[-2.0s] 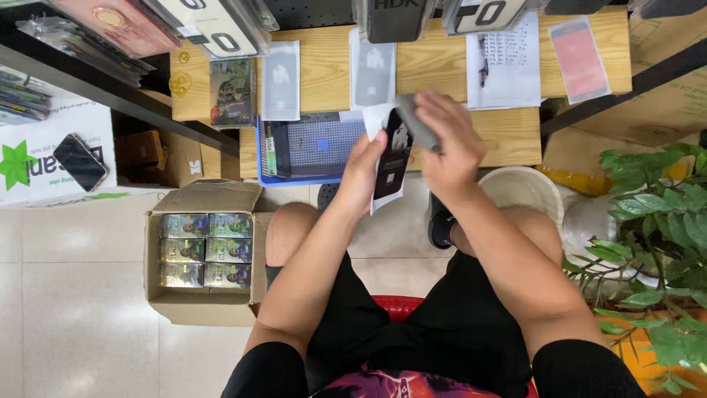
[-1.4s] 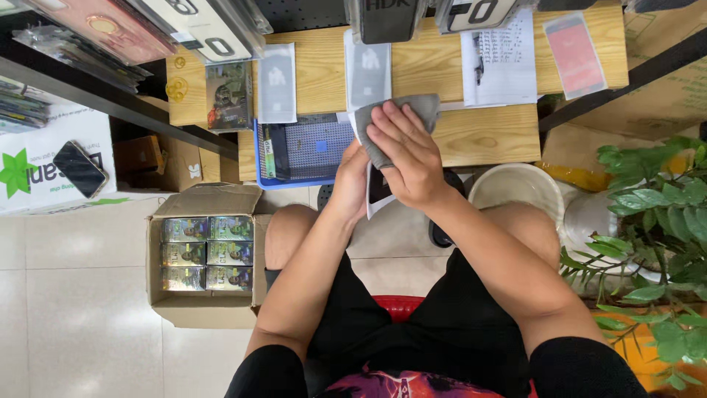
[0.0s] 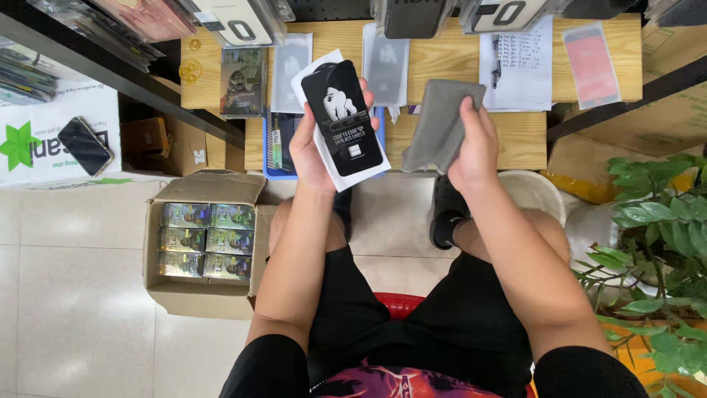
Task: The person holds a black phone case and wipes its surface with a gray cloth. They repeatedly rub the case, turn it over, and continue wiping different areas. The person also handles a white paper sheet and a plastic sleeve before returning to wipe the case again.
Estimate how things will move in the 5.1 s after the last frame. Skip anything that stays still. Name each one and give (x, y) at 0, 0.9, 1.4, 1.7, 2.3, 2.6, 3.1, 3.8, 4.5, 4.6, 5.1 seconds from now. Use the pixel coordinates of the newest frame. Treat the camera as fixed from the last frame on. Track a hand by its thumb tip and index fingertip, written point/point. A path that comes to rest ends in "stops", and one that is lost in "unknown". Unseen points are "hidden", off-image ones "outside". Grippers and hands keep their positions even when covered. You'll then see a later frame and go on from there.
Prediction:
gray cloth: (442, 124) (477, 101) (449, 89) (447, 77) (454, 64) stops
black glass screen protector: (342, 118) (371, 139) (376, 141) (374, 139) (368, 133) (370, 134) (376, 140) (376, 145) (396, 151) (407, 162) (448, 129)
white translucent sleeve: (337, 119) (365, 140) (370, 143) (370, 141) (364, 135) (364, 137) (370, 141) (371, 148) (389, 152) (398, 163) (396, 155)
left hand: (311, 102)/(349, 78) (342, 121)/(388, 99) (349, 119)/(393, 102) (347, 117)/(391, 100) (338, 104)/(386, 95) (342, 108)/(387, 99) (354, 108)/(389, 100) (358, 113)/(382, 109) (381, 115)/(402, 116) (394, 127)/(407, 130) (388, 126)/(401, 130)
right hand: (469, 100)/(455, 95) (480, 74)/(479, 74) (449, 90)/(474, 55) (450, 89)/(470, 49) (427, 103)/(428, 82) (421, 103)/(419, 93) (418, 106)/(411, 102) (412, 116)/(410, 111) (444, 129)/(417, 81) (441, 142)/(406, 91) (484, 110)/(437, 76)

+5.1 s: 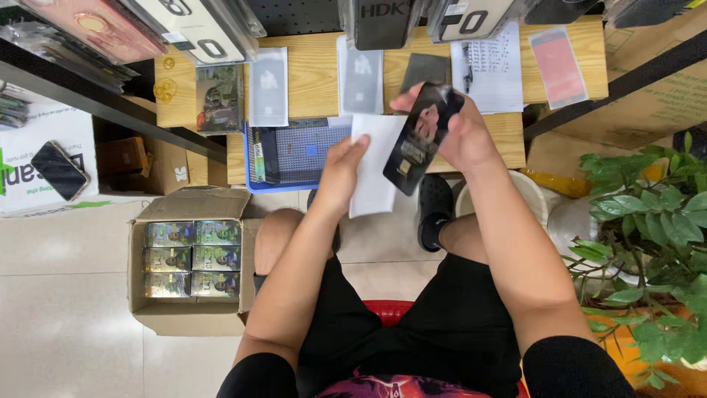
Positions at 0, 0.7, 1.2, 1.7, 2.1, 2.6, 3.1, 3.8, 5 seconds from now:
black glass screen protector: (423, 138) (435, 117) (428, 122) (434, 116) (456, 87) (455, 109) (460, 119) (437, 110) (376, 153)
white translucent sleeve: (376, 165) (362, 158) (366, 152) (360, 157) (383, 158) (382, 162) (382, 159) (406, 183) (376, 151)
left hand: (366, 137)/(379, 140) (362, 135)/(357, 138) (369, 139)/(365, 135) (365, 145)/(360, 136) (380, 153)/(376, 145) (376, 149)/(374, 138) (371, 147)/(372, 142) (406, 163)/(404, 159) (360, 127)/(358, 125)
right hand: (455, 119)/(409, 88) (473, 80)/(426, 64) (467, 91)/(418, 65) (463, 93)/(434, 66) (498, 68)/(464, 64) (499, 80)/(453, 54) (500, 100)/(453, 71) (474, 87)/(437, 61) (399, 120)/(403, 124)

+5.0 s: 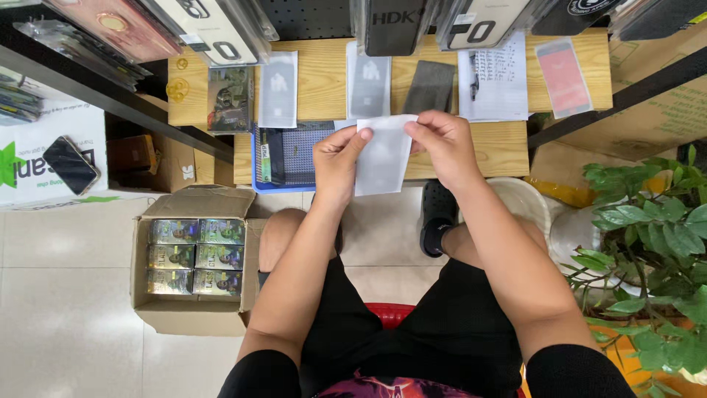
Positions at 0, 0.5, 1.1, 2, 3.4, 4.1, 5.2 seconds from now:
black glass screen protector: (382, 157) (358, 125) (374, 111) (382, 134) (383, 130) (369, 123) (361, 85)
white translucent sleeve: (382, 155) (357, 124) (374, 111) (381, 134) (381, 131) (369, 122) (360, 85)
left hand: (367, 131)/(366, 129) (335, 120)/(327, 113) (345, 129)/(330, 105) (366, 134)/(357, 127) (379, 136)/(358, 125) (350, 124)/(348, 124) (293, 126)/(283, 117)
right hand: (406, 125)/(409, 129) (378, 150)/(377, 142) (397, 121)/(399, 123) (384, 134)/(404, 124) (384, 136)/(406, 123) (398, 127)/(400, 124) (363, 117)/(361, 106)

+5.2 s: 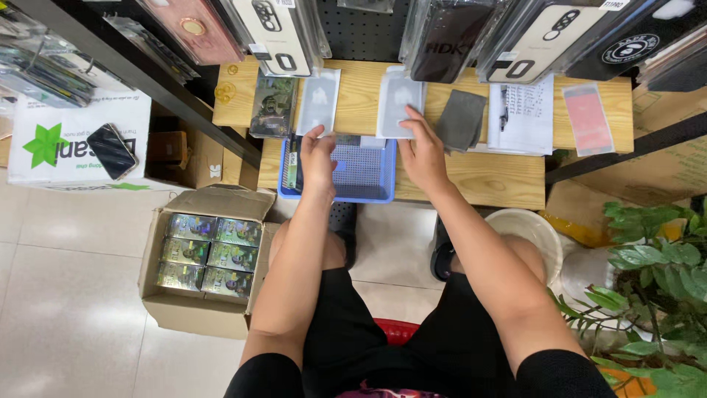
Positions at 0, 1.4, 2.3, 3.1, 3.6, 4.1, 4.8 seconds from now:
black glass screen protector: (318, 102) (331, 146) (356, 168) (389, 223) (392, 243) (403, 271) (505, 248)
white translucent sleeve: (318, 102) (331, 146) (355, 167) (389, 223) (390, 250) (397, 284) (412, 322)
left hand: (333, 137)/(323, 128) (313, 176)/(306, 173) (329, 182)/(328, 170) (385, 238)/(385, 212) (399, 248)/(393, 246) (408, 275)/(404, 269) (422, 317)/(422, 306)
right hand: (401, 136)/(400, 126) (478, 217)/(481, 213) (513, 213)/(513, 223) (402, 255)/(397, 261) (386, 268)/(387, 264) (447, 258)/(431, 220) (551, 232)/(531, 201)

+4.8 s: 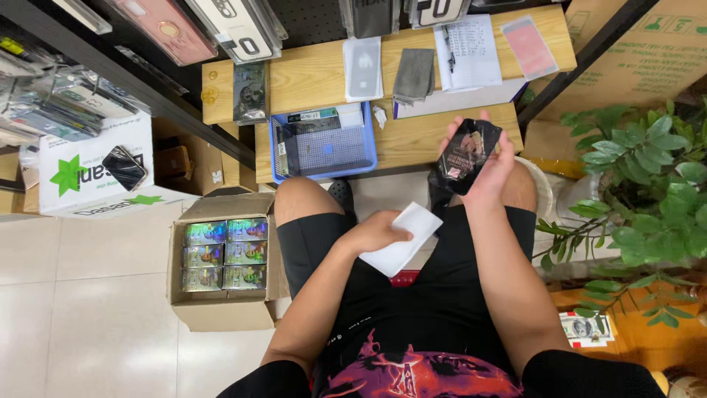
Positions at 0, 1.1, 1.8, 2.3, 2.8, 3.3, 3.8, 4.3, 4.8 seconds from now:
black glass screen protector: (468, 156) (421, 84) (405, 86) (384, 95) (386, 99) (358, 90) (348, 78) (379, 99) (356, 93)
white translucent sleeve: (401, 239) (328, 67) (327, 43) stops
left hand: (411, 236)/(411, 230) (340, 75)/(326, 68) (372, 65)/(419, 77) (359, 68)/(404, 72) (363, 73)/(387, 59) (324, 65)/(361, 53) (315, 58)/(351, 49) (365, 75)/(389, 61) (330, 72)/(349, 51)
right hand: (503, 131)/(483, 112) (441, 44)/(410, 43) (431, 46)/(412, 37) (418, 64)/(406, 36) (392, 90)/(381, 54) (364, 138)/(345, 114) (361, 153)/(342, 132) (399, 95)/(381, 71) (363, 158)/(340, 133)

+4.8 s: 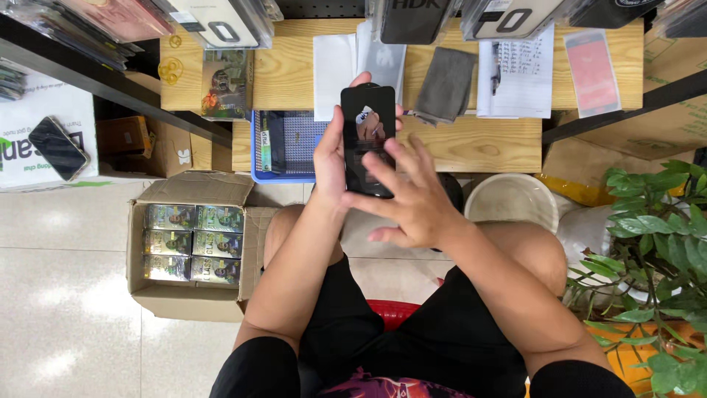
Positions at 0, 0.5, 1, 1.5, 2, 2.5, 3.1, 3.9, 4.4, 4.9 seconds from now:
black glass screen protector: (369, 140) (396, 172) (410, 174) (401, 170) (396, 163) (369, 145) (319, 121) (325, 127) (333, 131) (334, 132)
left hand: (335, 110)/(365, 76) (372, 123)/(408, 107) (394, 139)/(424, 115) (374, 137)/(410, 118) (364, 129)/(401, 122) (332, 91)/(382, 109) (270, 93)/(339, 80) (269, 115)/(291, 83) (278, 116)/(302, 89) (277, 114)/(307, 86)
right hand: (369, 244)/(341, 204) (398, 189)/(375, 147) (414, 187)/(410, 127) (432, 163)/(424, 110) (424, 162)/(429, 107) (399, 179)/(394, 124) (378, 206)/(362, 160) (369, 200)/(366, 154) (361, 216)/(352, 175) (392, 199)/(375, 154)

